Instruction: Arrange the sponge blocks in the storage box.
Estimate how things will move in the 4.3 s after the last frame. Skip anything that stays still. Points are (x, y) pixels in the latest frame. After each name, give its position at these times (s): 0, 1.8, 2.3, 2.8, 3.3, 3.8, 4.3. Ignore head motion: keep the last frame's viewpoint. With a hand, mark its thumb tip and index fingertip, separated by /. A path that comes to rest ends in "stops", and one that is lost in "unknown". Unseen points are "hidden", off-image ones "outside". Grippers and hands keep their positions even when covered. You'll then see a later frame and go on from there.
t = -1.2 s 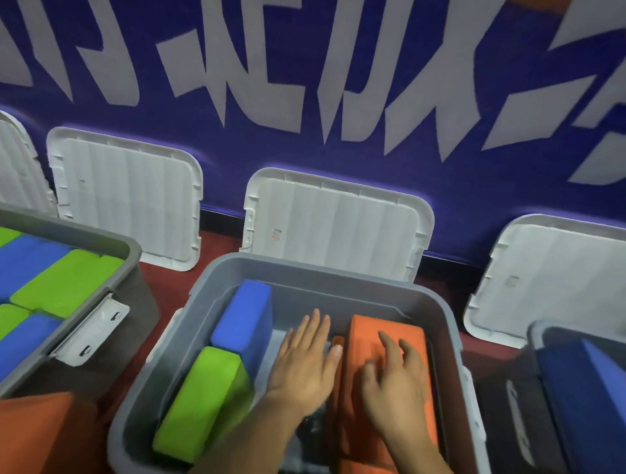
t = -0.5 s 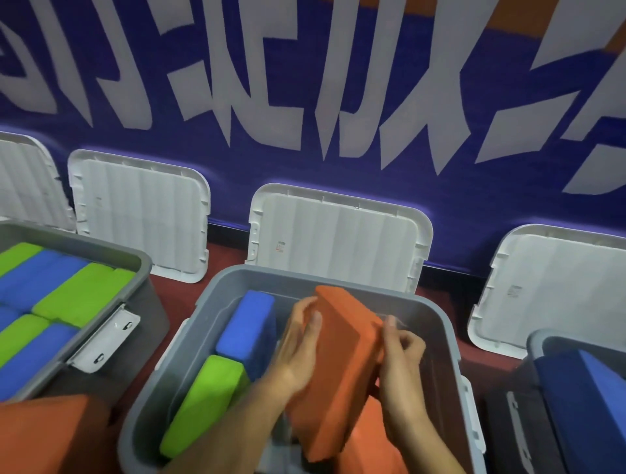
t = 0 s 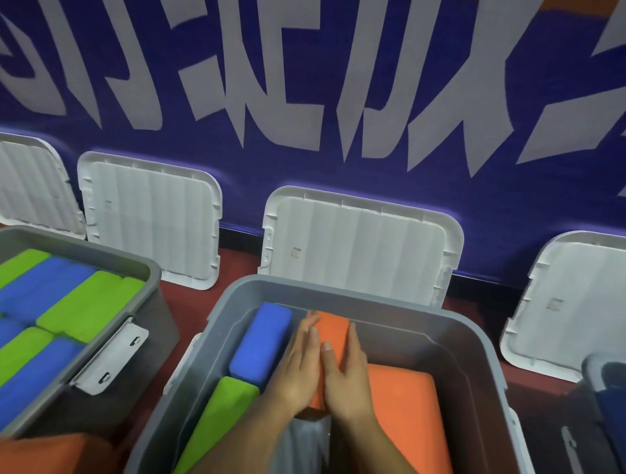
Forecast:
orange sponge block: (324, 360) (294, 347) stops
orange sponge block: (406, 415) (388, 442) outside (268, 467) (266, 454) (256, 463) (264, 457)
left hand: (311, 328)/(322, 318) (394, 380)/(383, 372) (253, 394)/(283, 341) (266, 421)/(275, 385) (262, 399)/(261, 363) (261, 391)/(259, 360) (275, 376)/(265, 334)
right hand: (327, 345)/(353, 325) outside (278, 417)/(341, 352) (277, 433)/(305, 403) (298, 380)/(327, 364) (278, 378)/(305, 355) (312, 386)/(329, 356)

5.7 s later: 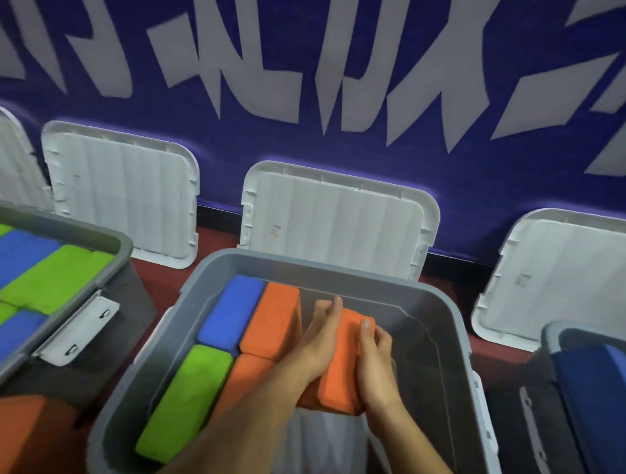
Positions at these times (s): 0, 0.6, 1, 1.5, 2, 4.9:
orange sponge block: (342, 362) (319, 350) (325, 345) (335, 333) stops
orange sponge block: (34, 433) (34, 433) (34, 433) (34, 433) (94, 433) (291, 421)
left hand: (338, 296)/(342, 314) (311, 299)/(312, 287) (293, 302)/(296, 292) (17, 438)/(59, 373) outside (275, 393)/(279, 351)
right hand: (365, 321)/(362, 325) (322, 303)/(318, 303) (344, 309)/(346, 307) (138, 394)/(164, 360) outside (299, 386)/(322, 386)

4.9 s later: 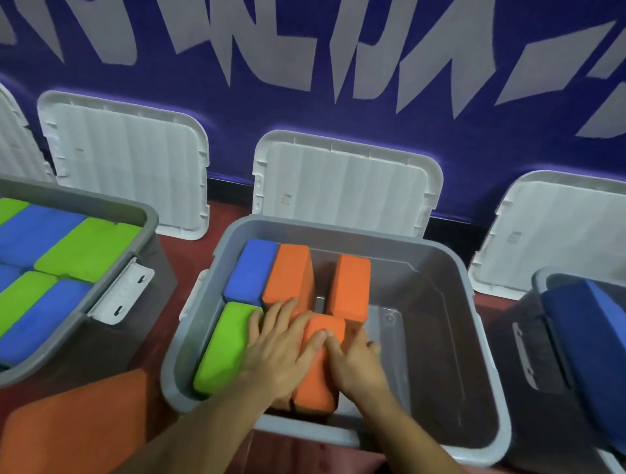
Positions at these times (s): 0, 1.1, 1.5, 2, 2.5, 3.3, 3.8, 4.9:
orange sponge block: (350, 289) (329, 287) (332, 288) (331, 285) (320, 287) (320, 278) stops
orange sponge block: (73, 425) (73, 425) (73, 425) (73, 425) (73, 425) (73, 425) (73, 425) (113, 448)
left hand: (320, 330)/(311, 301) (292, 262)/(263, 244) (289, 271)/(265, 257) (263, 273)/(233, 246) (258, 279)/(235, 244) (251, 277)/(236, 255) (252, 277)/(240, 257) (43, 437)/(2, 393)
right hand: (331, 329)/(348, 330) (327, 272)/(332, 276) (333, 274)/(335, 279) (318, 275)/(335, 287) (304, 293)/(313, 291) (305, 294)/(337, 286) (297, 308)/(334, 292) (84, 452)/(97, 396)

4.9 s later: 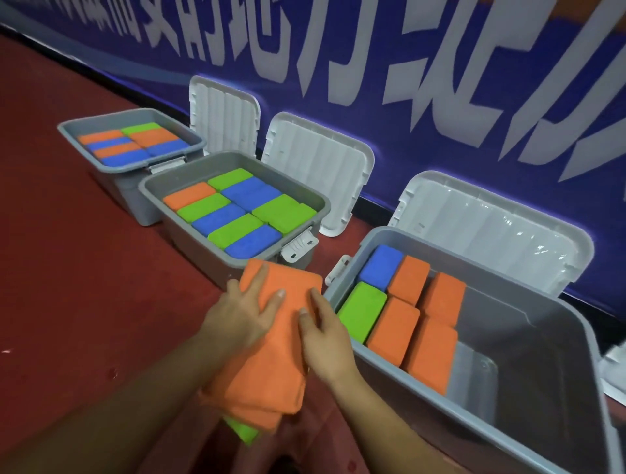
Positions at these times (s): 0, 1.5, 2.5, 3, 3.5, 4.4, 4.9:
orange sponge block: (269, 337) (465, 319) (477, 310) stops
orange sponge block: (249, 414) (249, 414) (249, 414) (255, 340) (466, 265) (507, 359) (459, 368)
left hand: (281, 291)/(264, 262) (475, 289)/(468, 273) (302, 295)/(293, 279) (270, 295)/(265, 277) (478, 189)/(452, 171) (521, 309)/(509, 307) (448, 343)/(443, 333)
right hand: (302, 307)/(309, 284) (476, 297)/(497, 292) (321, 314)/(320, 317) (288, 318)/(287, 324) (558, 219)/(488, 235) (532, 319)/(547, 320) (470, 343)/(496, 338)

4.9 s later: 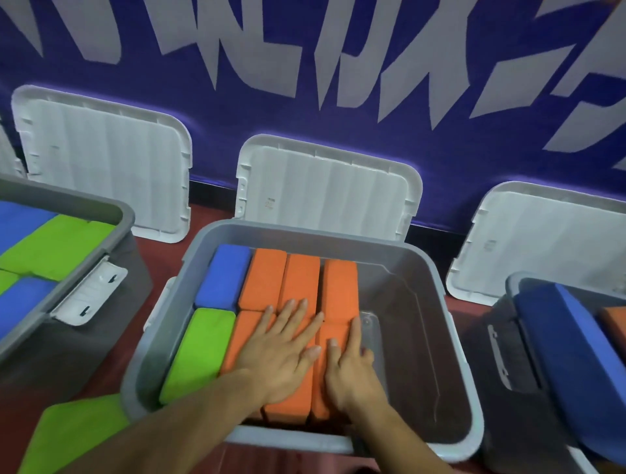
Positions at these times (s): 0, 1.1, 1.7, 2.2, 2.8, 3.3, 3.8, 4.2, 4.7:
orange sponge block: (331, 371) (345, 363) stops
green sponge block: (70, 430) outside outside outside (416, 247) (402, 286) (374, 291) (372, 286) (375, 304)
left hand: (313, 347)/(311, 329) outside/(22, 438) outside outside (433, 172)/(398, 135) (398, 258)/(388, 231) (370, 271)/(364, 250) (373, 275)/(367, 253) (215, 301)/(210, 284)
right hand: (334, 337)/(360, 316) outside/(127, 467) (48, 454)/(63, 459) (79, 375)/(114, 337) (432, 260)/(441, 251) (407, 282)/(419, 263) (374, 280)/(382, 277) (375, 276)/(385, 269) (235, 290)/(238, 266)

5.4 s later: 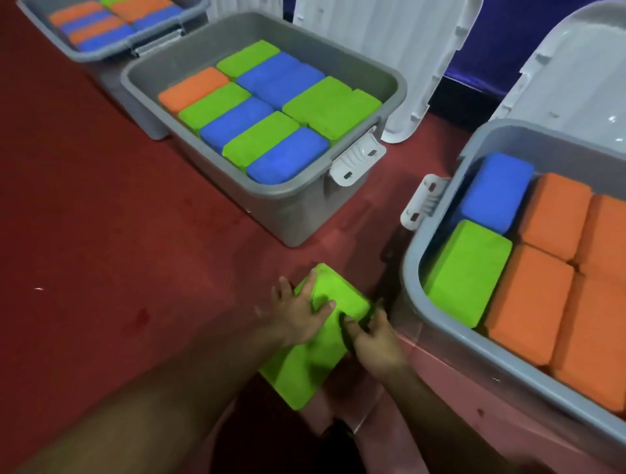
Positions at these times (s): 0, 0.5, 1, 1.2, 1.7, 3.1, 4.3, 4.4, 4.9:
green sponge block: (313, 337) (299, 315) (593, 181) hidden outside outside outside stops
left hand: (335, 303)/(313, 269) (327, 258)/(293, 247) unknown
right hand: (343, 318)/(373, 299) (343, 303)/(348, 297) unknown

